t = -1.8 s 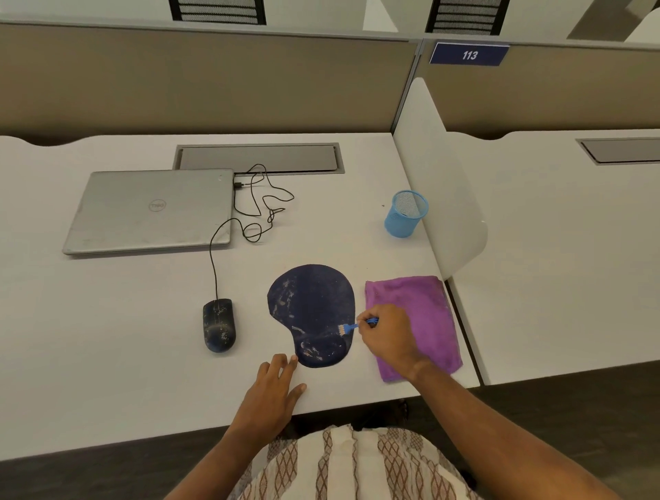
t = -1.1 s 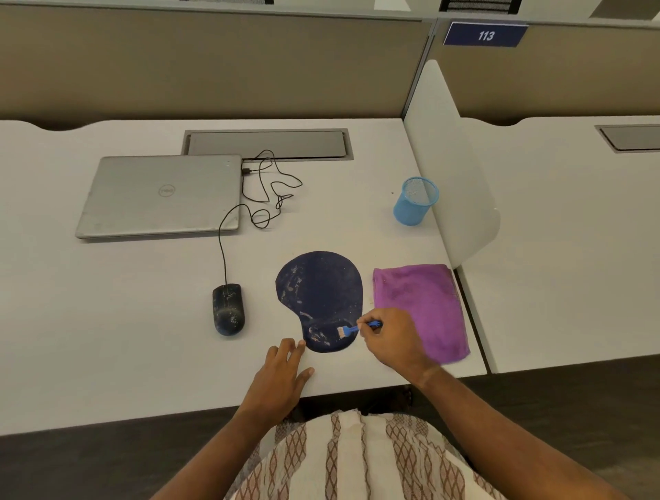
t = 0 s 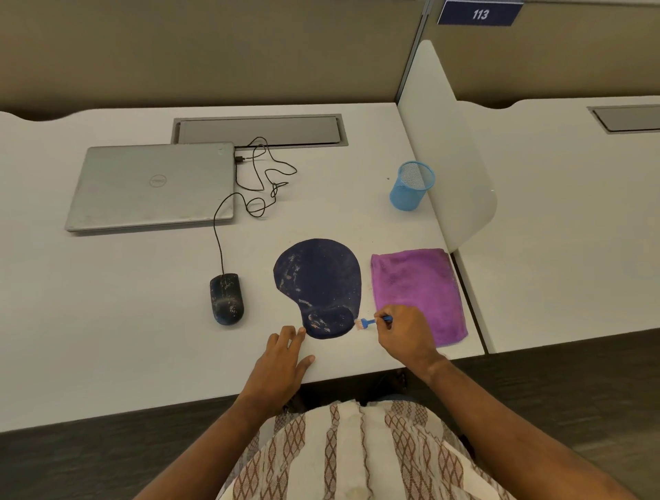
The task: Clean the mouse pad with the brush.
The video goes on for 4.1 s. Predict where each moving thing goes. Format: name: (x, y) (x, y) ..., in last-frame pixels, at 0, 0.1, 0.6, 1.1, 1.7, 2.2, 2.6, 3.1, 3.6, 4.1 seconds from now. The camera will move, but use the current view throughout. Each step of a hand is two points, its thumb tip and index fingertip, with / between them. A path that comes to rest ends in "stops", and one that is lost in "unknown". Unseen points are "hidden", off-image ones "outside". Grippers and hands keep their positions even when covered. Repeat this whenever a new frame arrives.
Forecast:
small blue brush: (373, 322) (378, 319) (375, 313) (367, 294) (385, 319) (382, 318) (366, 309) (374, 295) (379, 312) (370, 295)
right hand: (377, 319)/(378, 318) (381, 316)/(382, 316) (379, 310)/(380, 311) (371, 293)/(368, 291) (386, 315)/(387, 317) (384, 315)/(385, 318) (369, 306)/(367, 304) (376, 292)/(376, 293) (381, 308)/(382, 310) (377, 292)/(378, 295)

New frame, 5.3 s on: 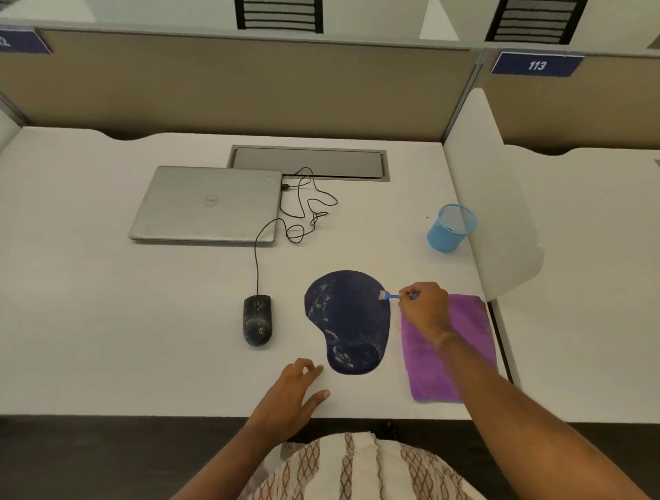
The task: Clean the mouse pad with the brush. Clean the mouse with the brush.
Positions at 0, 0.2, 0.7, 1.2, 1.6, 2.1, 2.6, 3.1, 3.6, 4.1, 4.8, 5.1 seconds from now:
small blue brush: (398, 296) (398, 288) (289, 314) (281, 321) (287, 318) (283, 328) (275, 325) (294, 318) (287, 310) (277, 298) (279, 297) (282, 288)
left hand: (324, 387)/(320, 366) (275, 361)/(267, 355) (259, 348)/(224, 313) (255, 347)/(238, 316) stops
right hand: (405, 295)/(404, 293) (399, 287)/(399, 286) (292, 313)/(291, 310) (285, 318)/(284, 314) (289, 316)/(288, 312) (287, 324)/(287, 321) (278, 322)/(277, 319) (296, 315)/(296, 310) (293, 307)/(293, 306) (282, 295)/(282, 295) (285, 294)/(287, 295) (287, 284)/(288, 284)

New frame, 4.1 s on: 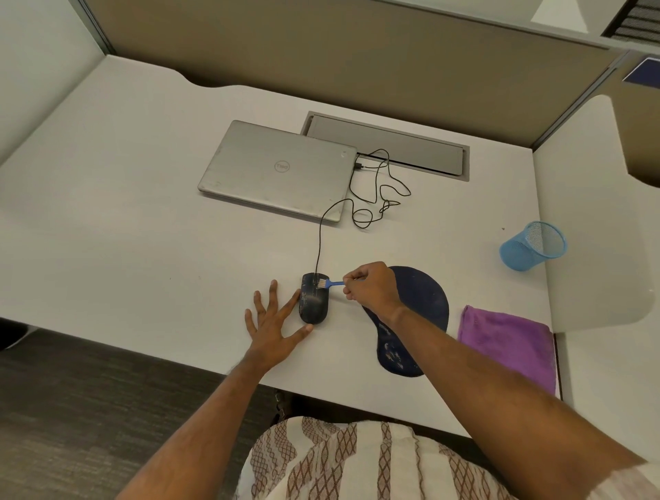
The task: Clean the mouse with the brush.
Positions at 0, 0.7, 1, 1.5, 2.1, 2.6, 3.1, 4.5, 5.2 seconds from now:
small blue brush: (341, 282) (343, 282) (347, 273) (355, 276) (354, 281) (358, 299) (344, 308) (465, 285) (476, 306)
right hand: (347, 281)/(346, 281) (350, 280)/(351, 281) (354, 271)/(353, 271) (358, 275)/(361, 278) (360, 278)/(360, 280) (365, 295)/(364, 297) (352, 307)/(351, 307) (473, 287)/(470, 289) (484, 308)/(481, 307)

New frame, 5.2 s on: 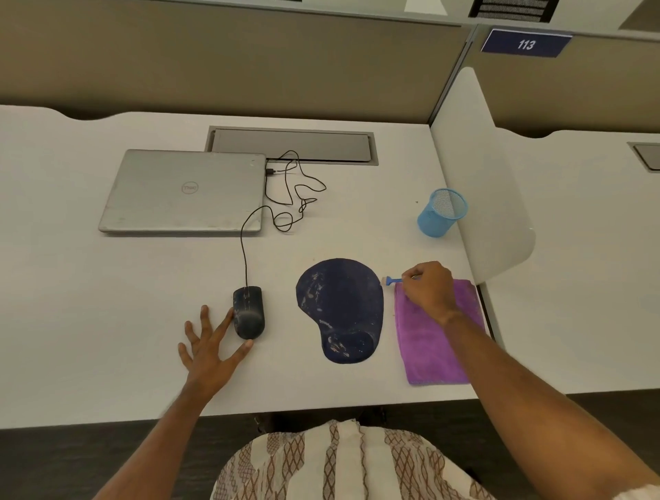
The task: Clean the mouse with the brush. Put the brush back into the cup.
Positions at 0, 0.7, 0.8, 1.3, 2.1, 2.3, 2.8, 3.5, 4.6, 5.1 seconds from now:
small blue brush: (400, 279) (387, 327) (382, 335) (380, 353) (463, 237) (472, 201) (451, 206) stops
left hand: (251, 343)/(230, 313) (251, 343)/(231, 314) (252, 343)/(231, 313) (251, 344)/(231, 314) (248, 353)/(223, 322) (252, 371)/(222, 341) (256, 397)/(220, 368) (259, 393)/(224, 374) (414, 290)/(407, 272) (420, 283)/(418, 277)
right hand: (407, 279)/(405, 280) (391, 326)/(390, 326) (387, 333)/(385, 333) (387, 349)/(385, 347) (470, 234)/(475, 235) (474, 199)/(479, 201) (449, 206)/(456, 206) (473, 210)/(471, 205) (456, 295)/(455, 279) (470, 293)/(469, 286)

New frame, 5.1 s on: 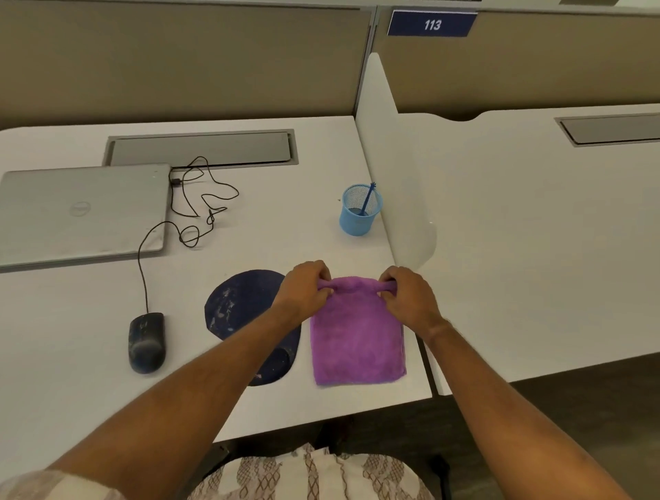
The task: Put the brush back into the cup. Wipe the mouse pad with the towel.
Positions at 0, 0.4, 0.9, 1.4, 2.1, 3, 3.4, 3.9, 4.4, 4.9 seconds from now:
purple towel: (358, 331) (356, 355) (355, 371) (353, 363) (312, 320) (292, 301) (279, 280) (229, 317) (238, 342) (220, 313)
left hand: (330, 291)/(328, 284) (324, 360)/(328, 353) (321, 388)/(325, 380) (249, 394)/(250, 380) (234, 428)/(223, 387) (238, 420)/(229, 379) stops
right hand: (384, 295)/(383, 288) (391, 371)/(389, 357) (367, 411)/(377, 385) (361, 400)/(349, 354) (323, 315)/(323, 304) (308, 331)/(304, 294) (280, 294)/(288, 274) (254, 319)/(234, 304) (258, 353)/(236, 337) (238, 309)/(218, 297)

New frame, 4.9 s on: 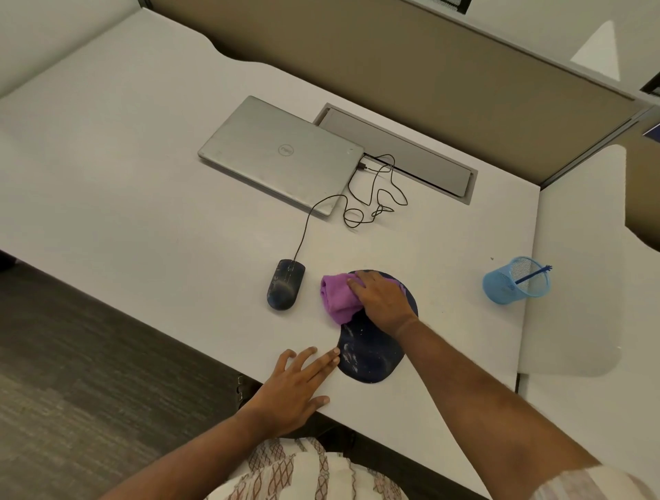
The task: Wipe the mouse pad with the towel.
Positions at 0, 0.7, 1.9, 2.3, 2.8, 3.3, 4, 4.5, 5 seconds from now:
purple towel: (349, 296) (351, 331) (357, 341) (370, 290) (355, 341) (333, 296) (360, 358) (353, 354) (354, 343)
left hand: (329, 396)/(335, 356) (327, 398)/(331, 361) (328, 397)/(332, 362) (328, 396)/(334, 357) (328, 396)/(333, 360) (327, 397)/(332, 357) (327, 399)/(332, 360) stops
right hand: (365, 303)/(355, 282) (364, 344)/(351, 321) (363, 351)/(355, 326) (375, 287)/(374, 274) (365, 342)/(354, 322) (348, 295)/(342, 280) (373, 355)/(365, 344) (355, 355)/(356, 342) (356, 361)/(357, 334)

